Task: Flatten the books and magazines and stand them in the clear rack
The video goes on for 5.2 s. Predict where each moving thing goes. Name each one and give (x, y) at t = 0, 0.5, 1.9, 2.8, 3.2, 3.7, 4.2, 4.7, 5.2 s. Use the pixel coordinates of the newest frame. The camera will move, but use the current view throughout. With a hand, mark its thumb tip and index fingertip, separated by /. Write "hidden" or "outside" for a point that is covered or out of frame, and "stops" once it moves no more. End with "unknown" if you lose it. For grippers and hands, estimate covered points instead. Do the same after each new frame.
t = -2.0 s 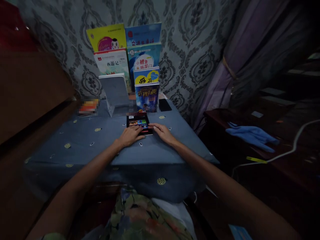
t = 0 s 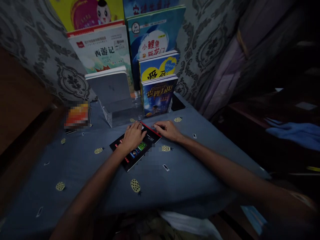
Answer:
red and black folk culture magazine: (135, 145) (138, 141) (136, 143) (147, 138) (146, 136) (147, 136) stops
left hand: (145, 131)/(143, 126) (160, 145)/(154, 136) (144, 136)/(144, 131) (135, 130)/(134, 129) (135, 127)/(133, 128) (167, 155)/(162, 142) (164, 150)/(161, 146) (165, 152)/(161, 147) (158, 134)/(158, 128)
right hand: (154, 126)/(155, 132) (155, 125)/(157, 132) (155, 132)/(154, 138) (152, 126)/(148, 125) (152, 128)/(148, 125) (153, 128)/(147, 125) (161, 139)/(155, 134) (163, 147)/(154, 127) (164, 150)/(156, 123)

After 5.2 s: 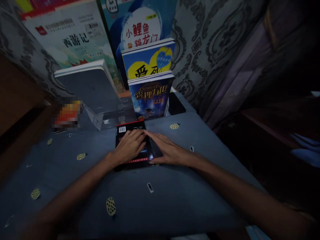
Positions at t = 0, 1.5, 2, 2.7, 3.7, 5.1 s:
red and black folk culture magazine: (134, 143) (133, 144) (133, 144) (133, 145) (134, 144) (143, 223)
left hand: (145, 142)/(147, 135) (139, 139)/(146, 134) (141, 162)/(153, 161) (117, 144)/(124, 138) (115, 136)/(121, 130) (116, 189)/(129, 177)
right hand: (149, 163)/(143, 130) (148, 164)/(143, 130) (150, 165)/(143, 132) (149, 164)/(141, 139) (127, 152)/(123, 140) (169, 235)/(145, 218)

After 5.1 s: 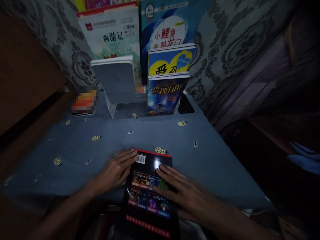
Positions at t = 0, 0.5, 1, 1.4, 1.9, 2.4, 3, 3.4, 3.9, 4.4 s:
red and black folk culture magazine: (150, 192) (153, 131) (148, 141) stops
left hand: (128, 165)/(141, 156) (134, 145)/(137, 134) (130, 139)/(134, 132) (130, 131)/(132, 118) (131, 130)/(133, 120) (140, 133)/(142, 124) (158, 147)/(166, 140) (160, 162)/(171, 159) (159, 165)/(170, 162) (154, 157)/(160, 142)
right hand: (169, 206)/(152, 188) (165, 126)/(156, 131) (158, 131)/(156, 123) (133, 137)/(127, 128) (150, 129)/(146, 121) (157, 119)/(151, 115) (157, 121)/(151, 117) (156, 122)/(150, 119) (154, 127)/(149, 123) (155, 127)/(149, 123)

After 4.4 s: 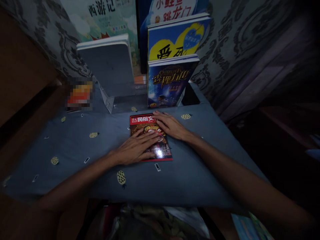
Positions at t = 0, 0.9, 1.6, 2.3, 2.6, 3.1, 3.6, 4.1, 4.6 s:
red and black folk culture magazine: (149, 137) (146, 138) (145, 137) (114, 124) (114, 117) (25, 1) (90, 51) (103, 57) (108, 67)
left hand: (156, 155)/(162, 138) (137, 126)/(135, 117) (127, 107)/(135, 112) (98, 107)/(112, 101) (113, 119)/(110, 99) (66, 39)/(28, 2) (91, 56)/(76, 41) (96, 61)/(91, 56) (99, 72)/(96, 69)
right hand: (156, 122)/(149, 117) (148, 135)/(150, 124) (152, 126)/(155, 113) (130, 118)/(138, 93) (134, 118)/(136, 94) (115, 42)/outside (123, 60)/(116, 35) (127, 69)/(123, 51) (128, 73)/(126, 58)

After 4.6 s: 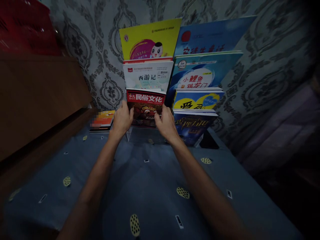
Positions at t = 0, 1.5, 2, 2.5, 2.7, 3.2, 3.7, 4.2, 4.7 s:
orange and yellow book: (102, 120) (102, 120) (102, 120) (103, 120) (103, 119) (104, 119) (103, 119) (106, 126) (104, 129)
left hand: (132, 108)/(130, 106) (130, 112)/(129, 109) (128, 113)/(129, 109) (108, 123)/(105, 120) (109, 125)/(105, 122) (112, 125)/(110, 124) (110, 123)/(110, 124) (108, 123)/(104, 122) (108, 124)/(105, 123)
right hand: (156, 113)/(155, 103) (154, 114)/(156, 101) (155, 113)/(156, 100) (159, 106)/(159, 90) (159, 106)/(157, 91) (159, 107)/(156, 95) (161, 106)/(156, 94) (160, 106)/(155, 97) (159, 108)/(153, 99)

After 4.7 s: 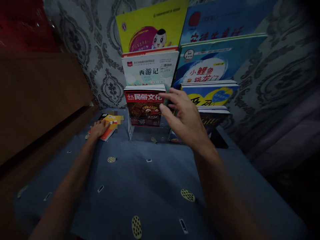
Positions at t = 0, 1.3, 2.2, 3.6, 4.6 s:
orange and yellow book: (106, 127) (111, 169) (167, 169) (175, 169) (176, 171)
left hand: (109, 123)/(106, 122) (113, 163)/(114, 152) (166, 164)/(171, 153) (186, 166)/(191, 157) (197, 189)/(193, 176)
right hand: (161, 106)/(155, 97) (131, 166)/(128, 166) (173, 171)/(166, 160) (191, 155)/(182, 144) (207, 179)/(193, 169)

